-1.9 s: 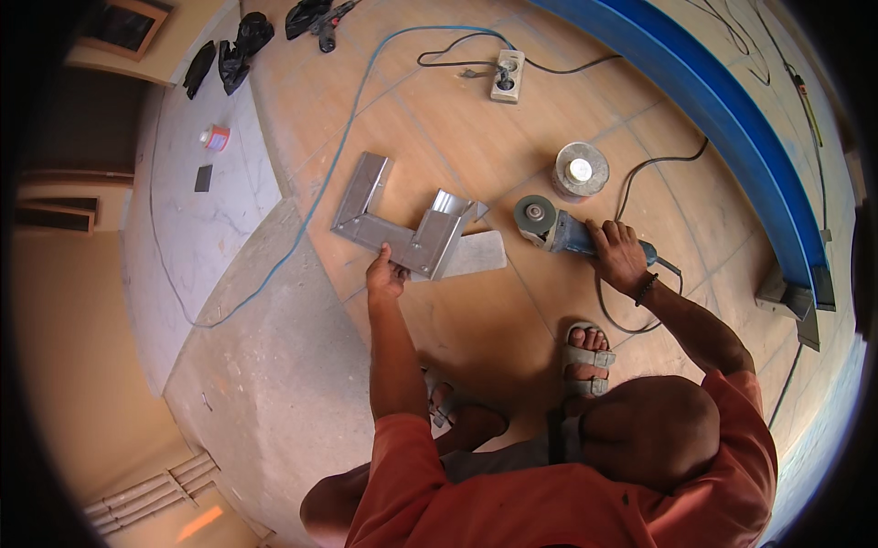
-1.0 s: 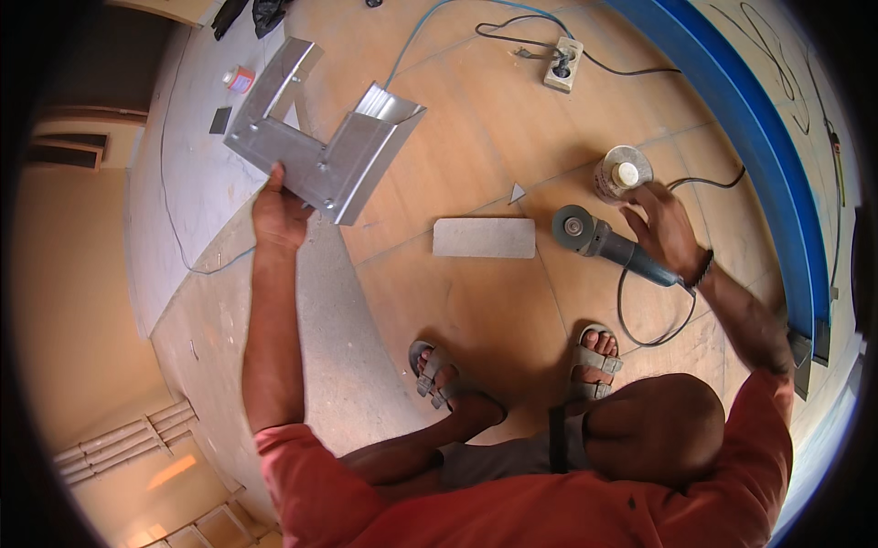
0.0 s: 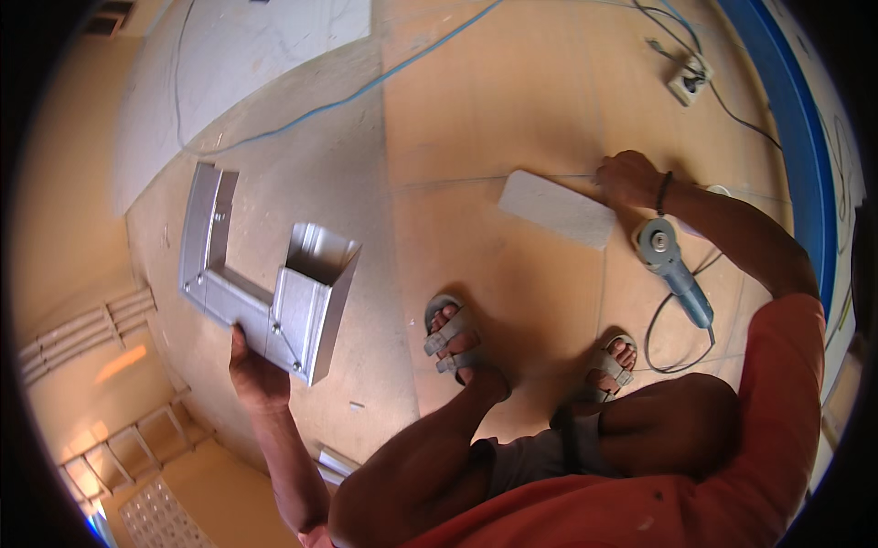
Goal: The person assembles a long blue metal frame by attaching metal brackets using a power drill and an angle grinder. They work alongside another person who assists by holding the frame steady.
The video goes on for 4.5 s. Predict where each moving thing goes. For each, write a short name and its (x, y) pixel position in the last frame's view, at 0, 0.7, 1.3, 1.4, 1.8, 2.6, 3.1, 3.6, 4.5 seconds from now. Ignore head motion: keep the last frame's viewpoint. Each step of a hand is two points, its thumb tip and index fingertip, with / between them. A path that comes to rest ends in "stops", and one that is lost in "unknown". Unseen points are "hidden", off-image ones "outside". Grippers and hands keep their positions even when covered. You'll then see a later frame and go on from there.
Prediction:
U-shaped silver metal bracket: (244, 304) (164, 396) (216, 427) (153, 379) hidden hidden hidden hidden hidden
long blue metal frame: (789, 96) (789, 96) (789, 96) (789, 96) (789, 96) (789, 96) (789, 96) (789, 96) outside
left hand: (232, 330)/(247, 302) (140, 416)/(141, 393) (198, 463)/(235, 449) (126, 439)/(195, 419) unknown
right hand: (603, 179)/(607, 180) (362, 391)/(361, 369) (728, 409)/(734, 374) (714, 454)/(724, 406) unknown

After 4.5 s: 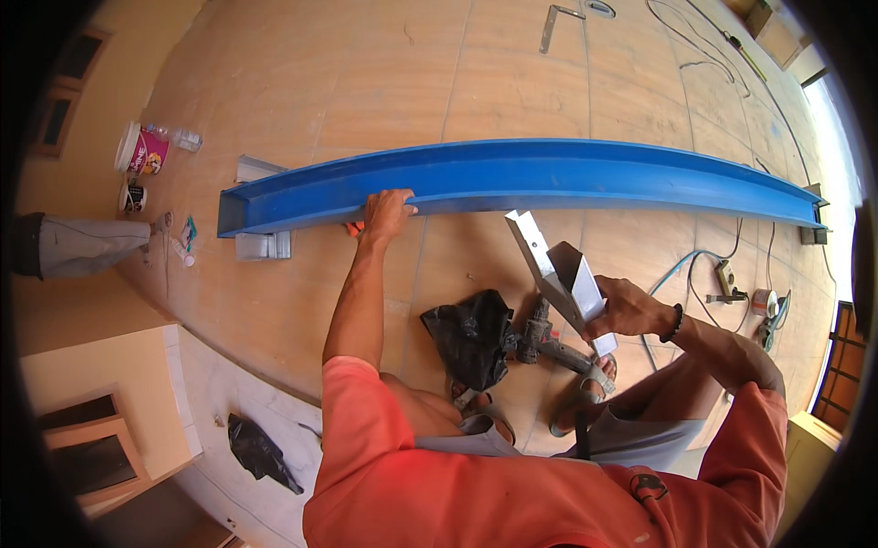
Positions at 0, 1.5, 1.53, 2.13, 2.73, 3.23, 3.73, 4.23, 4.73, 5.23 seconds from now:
U-shaped silver metal bracket: (562, 288) (491, 251) (491, 247) (487, 222) (485, 226) (487, 223) (481, 222) stops
long blue metal frame: (528, 174) (499, 116) (503, 115) (497, 153) (499, 156) stops
black plastic bag: (469, 337) (469, 337) (469, 337) (469, 337) (469, 337) (469, 337) (469, 337) (481, 340) (441, 341) (404, 340)
cordless power drill: (539, 337) (539, 337) (539, 337) (539, 337) (539, 337) (539, 337) (539, 337) (539, 337) (537, 330) (562, 328)
left hand: (411, 211)/(409, 197) (411, 149)/(409, 130) (412, 149)/(410, 131) (418, 188)/(414, 173) (418, 186)/(413, 172) (428, 201)/(424, 190) (436, 208)/(435, 191) (478, 302)/(476, 288) (420, 329)/(431, 322) (466, 290)/(475, 281)
right hand: (584, 338)/(583, 299) (496, 293)/(516, 249) (494, 286)/(513, 241) (481, 252)/(495, 212) (483, 249)/(495, 214) (480, 245)/(493, 210) (475, 244)/(486, 208) (573, 348)/(568, 324) (549, 357)/(554, 318) (560, 351)/(565, 309)

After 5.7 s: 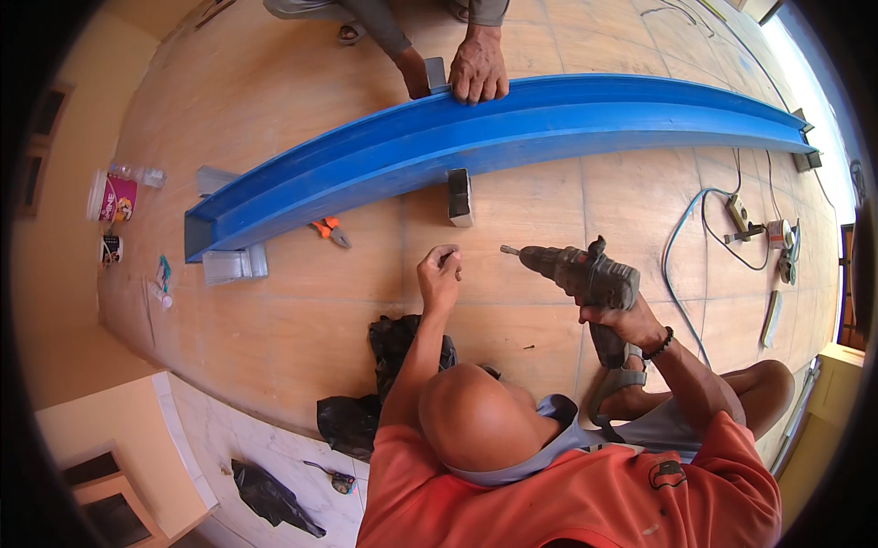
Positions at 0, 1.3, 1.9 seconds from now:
cordless power drill: (587, 277) (555, 289) (548, 287)
small metal screw: (447, 256) (422, 264) (408, 271)
left hand: (459, 255)/(458, 251) (414, 255)/(425, 259) (409, 265)/(419, 265)
right hand: (584, 315)/(579, 277) (551, 326)/(546, 268) (555, 321)/(529, 287)

